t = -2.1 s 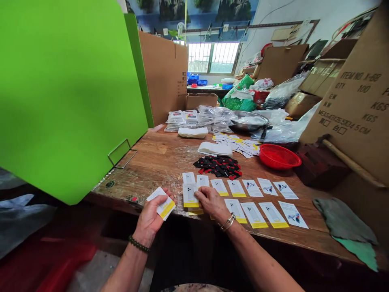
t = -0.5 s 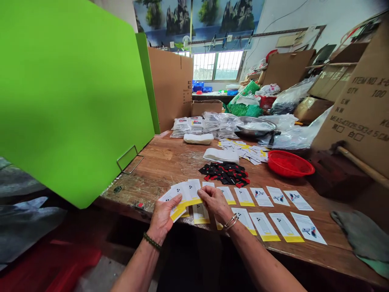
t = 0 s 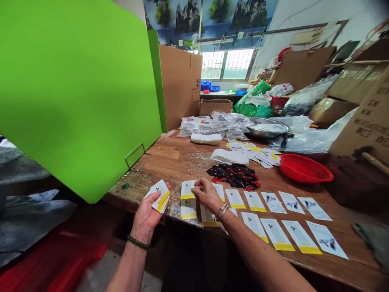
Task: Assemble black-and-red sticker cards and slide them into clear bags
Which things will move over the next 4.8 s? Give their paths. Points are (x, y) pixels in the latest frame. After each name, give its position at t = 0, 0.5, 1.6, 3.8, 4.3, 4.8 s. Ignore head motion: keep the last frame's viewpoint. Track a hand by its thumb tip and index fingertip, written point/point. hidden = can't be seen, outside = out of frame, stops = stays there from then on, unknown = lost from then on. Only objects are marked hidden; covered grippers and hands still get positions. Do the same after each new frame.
stack of white-and-yellow cards: (159, 196) (163, 197) hidden (242, 167) hidden hidden
white-and-yellow card: (188, 190) (185, 186) (186, 179) stops
left hand: (162, 193)/(163, 182) (167, 192)/(165, 183) (190, 211)/(188, 201) (183, 210)/(185, 203) unknown

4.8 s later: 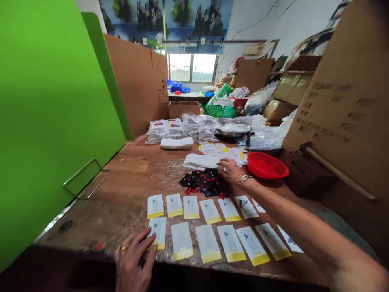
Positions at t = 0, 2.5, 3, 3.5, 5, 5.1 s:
black sticker strip: hidden hidden hidden hidden (224, 177) (241, 181)
right hand: (222, 171)/(218, 168) (269, 155)/(266, 156) unknown

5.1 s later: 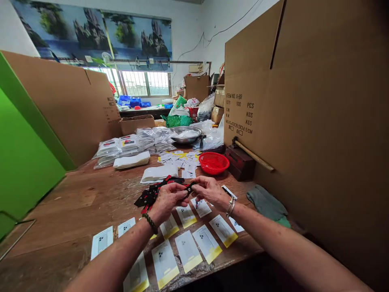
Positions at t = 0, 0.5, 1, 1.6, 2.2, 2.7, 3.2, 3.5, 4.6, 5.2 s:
black sticker strip: (189, 189) (214, 197) stops
black sticker strip: hidden hidden hidden hidden hidden hidden hidden (191, 192) (195, 192) (201, 203)
left hand: (189, 190)/(186, 190) (178, 200)/(180, 193) (172, 193)/(174, 191) (180, 193)/(178, 195) (176, 192)/(177, 192) (180, 192)/(178, 191) (180, 197)/(178, 193) (180, 197)/(177, 193) (199, 217)/(202, 217) (202, 216)/(202, 221)
right hand: (192, 185)/(190, 183) (209, 190)/(206, 193) (183, 189)/(181, 189) (242, 213)/(244, 218) (187, 185)/(186, 183) (206, 196)/(204, 199) (191, 197)/(189, 194) (192, 199)/(189, 191) (196, 192)/(198, 190) (203, 198)/(199, 193)

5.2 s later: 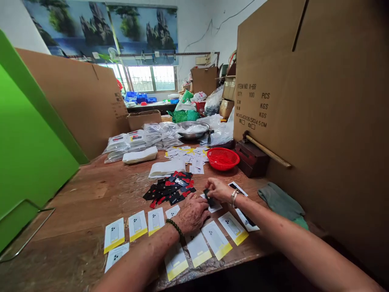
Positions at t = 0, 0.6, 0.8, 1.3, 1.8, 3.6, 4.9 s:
black sticker strip: hidden hidden hidden (220, 189) (232, 223) hidden hidden
left hand: (210, 211)/(210, 215) (178, 183)/(182, 182) (177, 184)/(181, 184) (177, 183)/(179, 182) (188, 184)/(182, 184) (186, 191)/(190, 192) (172, 202)/(176, 200)
right hand: (210, 194)/(206, 188) (184, 179)/(183, 178) (185, 178)/(182, 178) (224, 192)/(223, 196) (234, 218)/(232, 218) (199, 209)/(199, 211) (183, 201)/(182, 200)

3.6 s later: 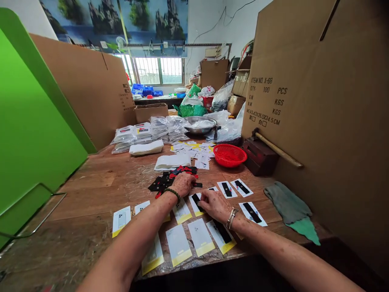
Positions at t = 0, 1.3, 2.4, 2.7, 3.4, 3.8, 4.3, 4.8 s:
black sticker strip: (198, 202) hidden (181, 214) stops
black sticker strip: hidden hidden hidden (164, 189) (163, 213) stops
black sticker strip: hidden hidden hidden (152, 181) (144, 217) (144, 220) stops
left hand: (191, 185)/(195, 185) (177, 194)/(180, 192) (164, 175)/(160, 179) (159, 179)/(152, 183) (146, 214)/(147, 210) (153, 199)/(152, 196) (151, 185)/(154, 189) (123, 196)/(120, 200)
right hand: (203, 202)/(203, 205) (188, 194)/(187, 193) (175, 190)/(172, 186) (167, 195)/(164, 184) (163, 206)/(159, 205) (166, 192)/(162, 188) (159, 194)/(153, 196) (156, 196)/(151, 200)

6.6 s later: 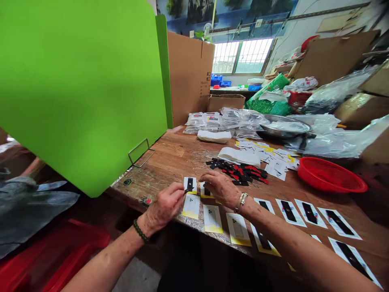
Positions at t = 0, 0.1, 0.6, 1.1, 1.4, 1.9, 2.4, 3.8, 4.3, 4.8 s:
black sticker strip: (185, 191) (191, 195) (190, 201) hidden hidden hidden hidden (191, 198) stops
black sticker strip: hidden hidden hidden (236, 179) (236, 180) (236, 178) (243, 171) (211, 210) stops
black sticker strip: hidden hidden hidden hidden hidden hidden hidden hidden (264, 166) (239, 221)
left hand: (183, 195)/(188, 196) (186, 204)/(192, 203) (184, 211)/(193, 214) (198, 193)/(202, 195) (206, 194)/(209, 197) (213, 194)/(216, 190) (220, 196)/(219, 192) (179, 185)/(177, 184) stops
right hand: (205, 184)/(198, 185) (212, 187)/(206, 188) (246, 198)/(241, 200) (241, 179)/(235, 180) (243, 181)/(237, 180) (243, 182)/(238, 178) (239, 167)/(243, 168) (260, 170)/(257, 167) (262, 170)/(261, 170) (245, 215)/(241, 220)

